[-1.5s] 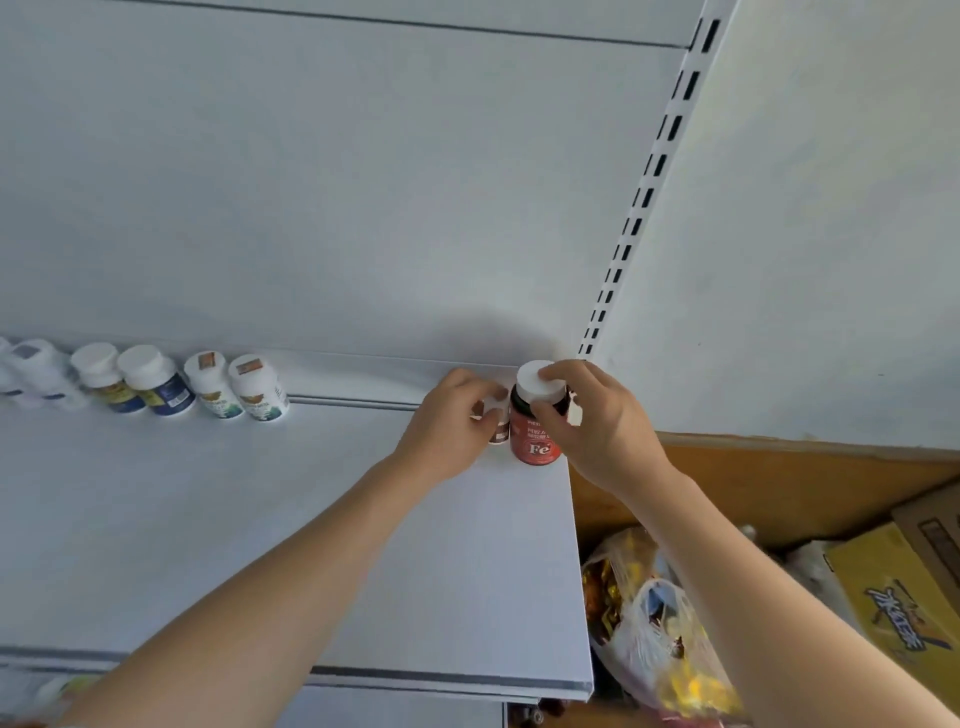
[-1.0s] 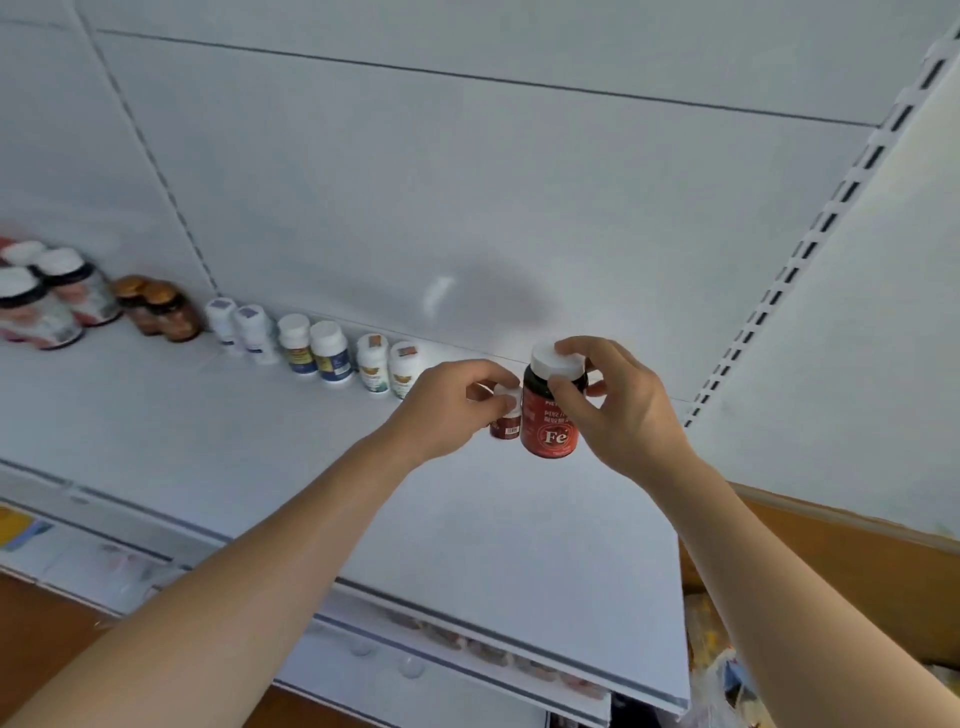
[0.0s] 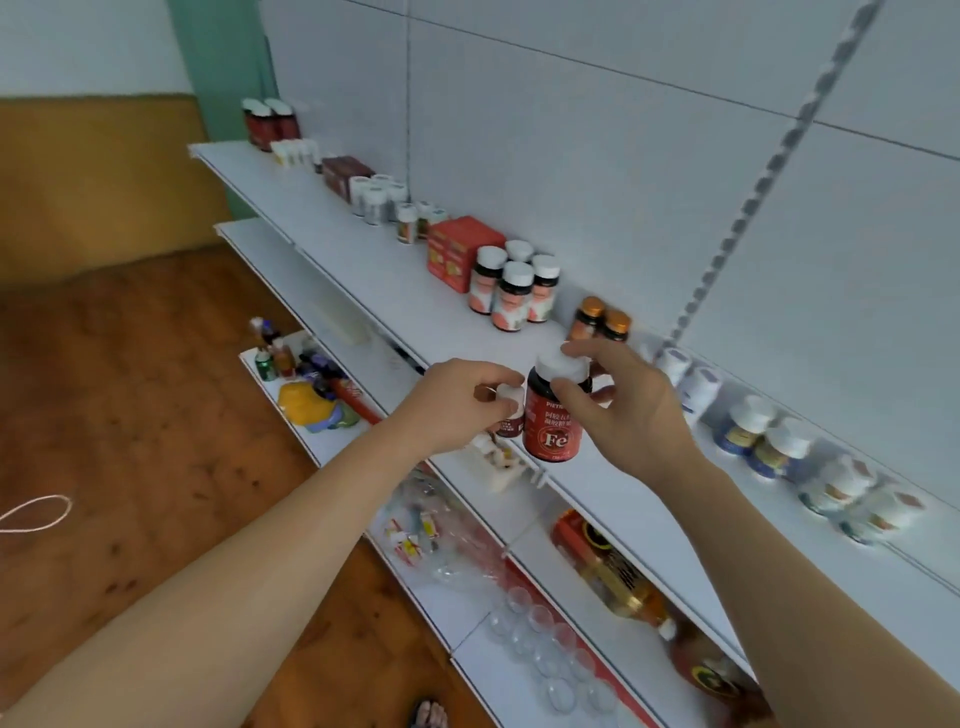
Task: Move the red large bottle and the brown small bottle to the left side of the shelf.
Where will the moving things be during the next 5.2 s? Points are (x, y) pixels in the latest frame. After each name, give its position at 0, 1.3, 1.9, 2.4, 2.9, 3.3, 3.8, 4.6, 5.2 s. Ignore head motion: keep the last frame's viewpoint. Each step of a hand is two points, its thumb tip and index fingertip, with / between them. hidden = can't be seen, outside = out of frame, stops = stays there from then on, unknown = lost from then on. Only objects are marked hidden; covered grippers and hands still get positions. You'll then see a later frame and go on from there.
large red Fe bottle with white cap: (554, 410) (242, 162) (269, 146) (287, 153) (303, 158) (302, 155) (278, 129) (226, 117) (230, 123)
small brown bottle with white cap: (510, 413) (213, 168) (249, 139) (297, 144) (319, 165) stops
left hand: (512, 405)/(521, 383) (213, 159)/(220, 151) (247, 135)/(257, 131) (296, 141)/(299, 144) (315, 165)/(325, 163) (317, 168)/(328, 161) (288, 125)/(300, 121) (221, 92)/(234, 91) (228, 94)/(241, 99)
right hand: (561, 379)/(566, 349) (234, 144)/(241, 128) (264, 134)/(272, 121) (283, 140)/(293, 130) (299, 145)/(310, 138) (296, 140)/(310, 136) (271, 115)/(284, 111) (221, 106)/(231, 100) (225, 111)/(235, 106)

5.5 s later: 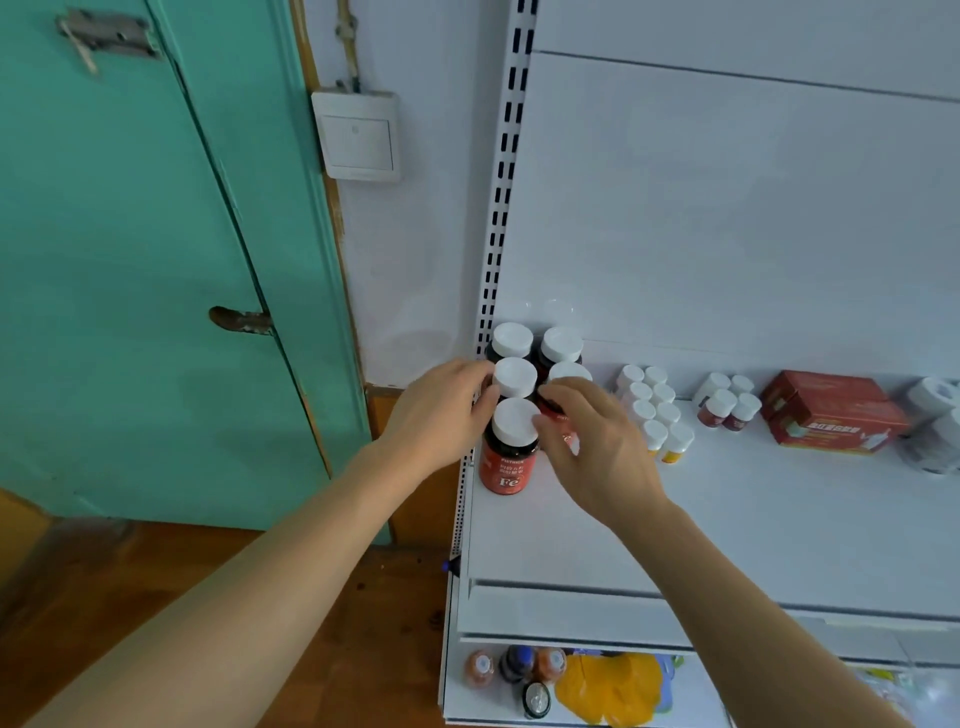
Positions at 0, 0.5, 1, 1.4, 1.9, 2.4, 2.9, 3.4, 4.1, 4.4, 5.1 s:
left hand: (498, 381)/(496, 363) (525, 359)/(512, 324) (525, 362)/(510, 336) (547, 377)/(527, 324) (532, 439)/(525, 366) (557, 427)/(548, 334) (665, 437)/(654, 395) (650, 438)/(640, 400) (635, 438)/(645, 402) (639, 439)/(648, 397) (647, 435)/(649, 404)
right hand: (541, 415)/(544, 392) (564, 414)/(565, 336) (565, 411)/(562, 348) (565, 412)/(561, 339) (587, 407)/(571, 384) (602, 416)/(600, 376) (695, 440)/(691, 405) (680, 442)/(669, 413) (680, 443)/(675, 411) (675, 445)/(675, 407) (676, 444)/(673, 401)

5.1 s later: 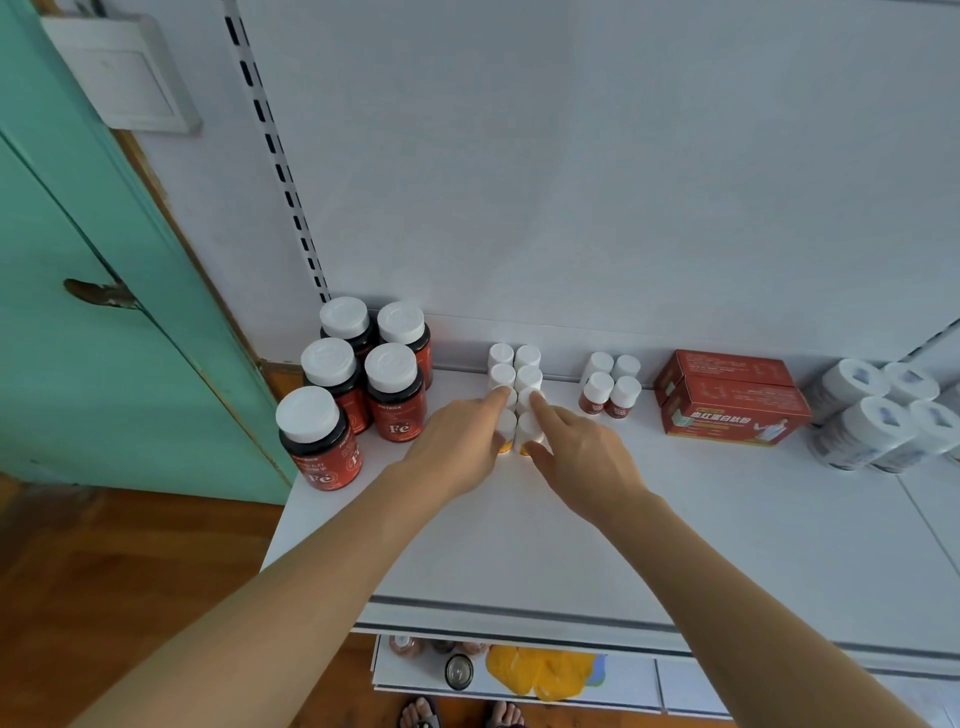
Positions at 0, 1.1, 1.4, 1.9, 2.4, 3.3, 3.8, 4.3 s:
left hand: (494, 426)/(505, 390) (516, 437)/(509, 384) (516, 448)/(510, 345) (507, 448)/(502, 350) (507, 449)/(501, 346) (599, 390)/(593, 373) stops
right hand: (530, 436)/(535, 386) (520, 436)/(523, 363) (523, 451)/(530, 346) (531, 453)/(525, 355) (531, 454)/(526, 349) (641, 392)/(647, 370) (631, 400)/(640, 384) (633, 403)/(635, 381)

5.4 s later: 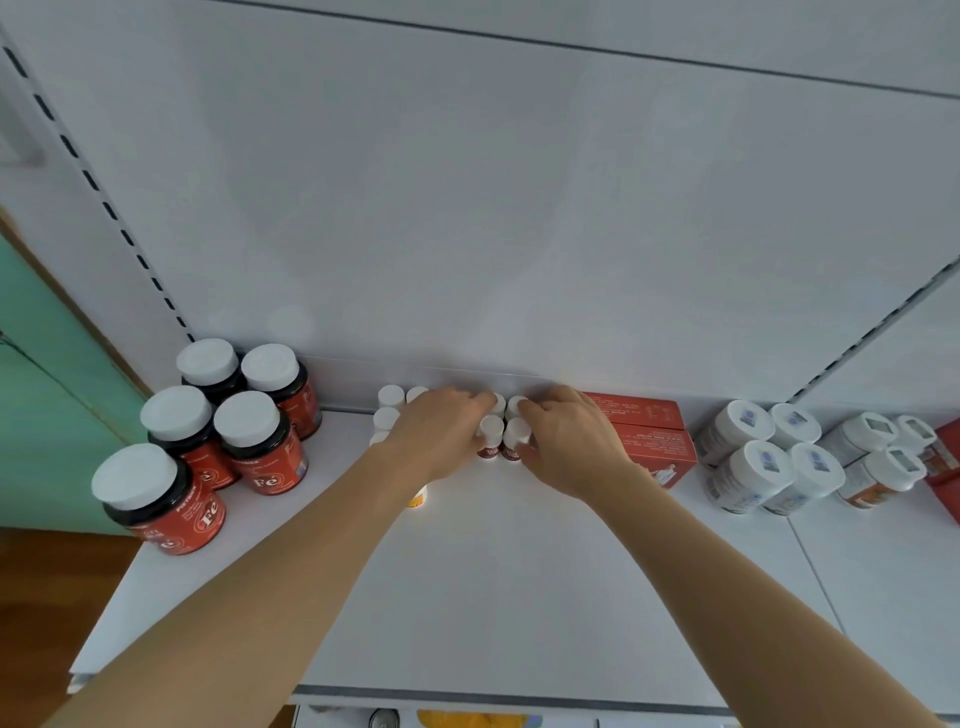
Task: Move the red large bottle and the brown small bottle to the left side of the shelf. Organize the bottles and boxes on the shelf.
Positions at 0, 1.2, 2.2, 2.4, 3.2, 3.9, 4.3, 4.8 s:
left hand: (484, 427)/(488, 409) (503, 410)/(507, 377) (602, 452)/(582, 415) (600, 452)/(581, 418) (748, 465)/(707, 398) (766, 487)/(746, 414) (766, 491)/(741, 419) (874, 463)/(827, 406)
right hand: (523, 441)/(525, 415) (573, 434)/(581, 395) (659, 463)/(664, 419) (657, 464)/(667, 424) (784, 462)/(790, 404) (802, 494)/(793, 418) (801, 494)/(797, 415) (897, 471)/(892, 411)

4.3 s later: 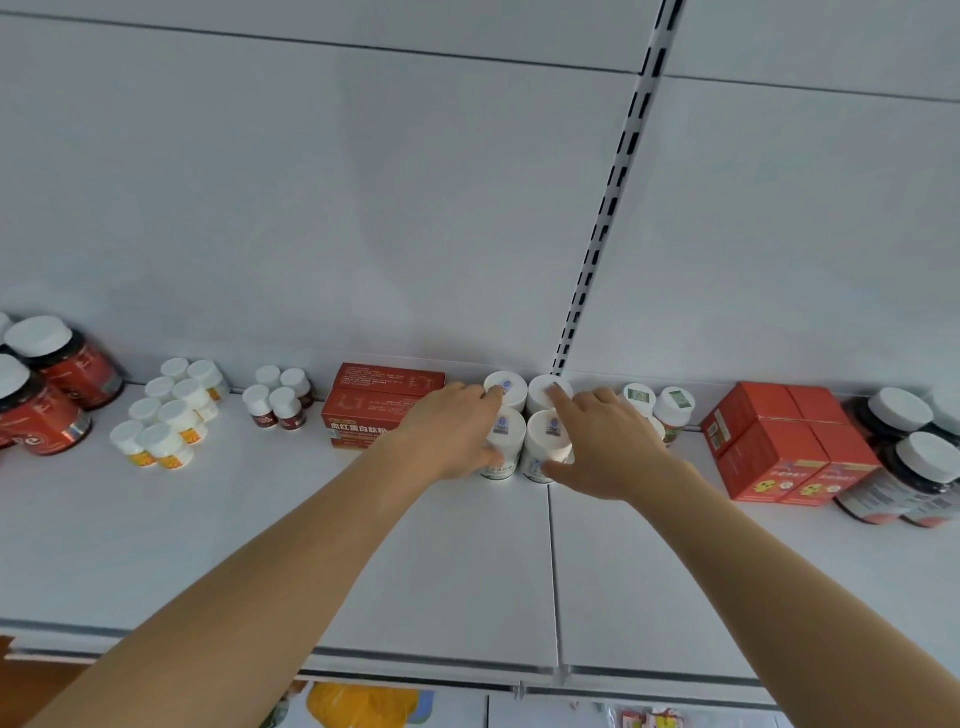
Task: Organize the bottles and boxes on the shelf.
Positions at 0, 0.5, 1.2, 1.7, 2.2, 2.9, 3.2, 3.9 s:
left hand: (504, 454)/(498, 387) (573, 421)/(553, 370) (642, 450)/(634, 388) (638, 446)/(634, 394) (720, 426)/(700, 365) (797, 464)/(772, 388) (783, 464)/(762, 391) (793, 469)/(769, 393)
right hand: (538, 457)/(551, 383) (608, 431)/(621, 375) (690, 424)/(677, 399) (693, 430)/(682, 409) (760, 414)/(767, 395) (833, 475)/(825, 406) (831, 475)/(821, 403) (823, 479)/(822, 408)

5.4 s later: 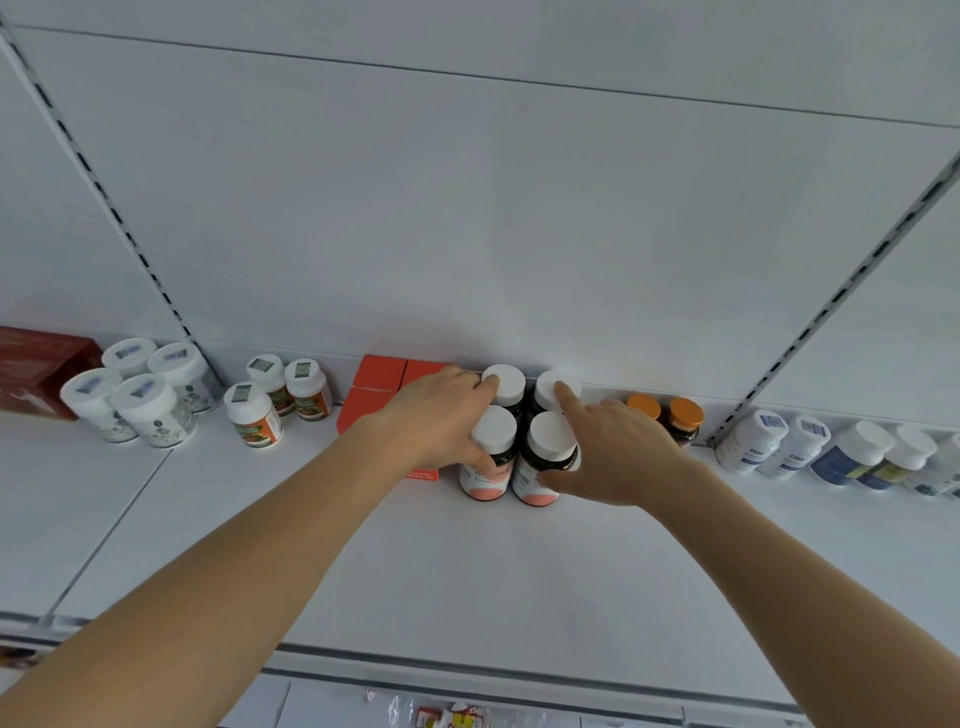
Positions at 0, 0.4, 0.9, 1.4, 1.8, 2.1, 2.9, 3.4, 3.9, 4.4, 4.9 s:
left hand: (497, 464)/(490, 393) (503, 467)/(488, 395) (504, 469)/(491, 387) (562, 425)/(529, 355) (659, 413)/(643, 397) (625, 429)/(631, 407) (640, 413)/(639, 385) (790, 432)/(787, 399) (748, 444)/(763, 413) (751, 438)/(761, 401) (877, 438)/(869, 405)
right hand: (540, 467)/(557, 381) (551, 465)/(561, 380) (545, 464)/(558, 375) (600, 436)/(615, 385) (698, 433)/(700, 408) (697, 440)/(699, 416) (706, 435)/(718, 408) (822, 453)/(835, 430) (816, 471)/(821, 441) (813, 470)/(821, 437) (931, 457)/(937, 427)

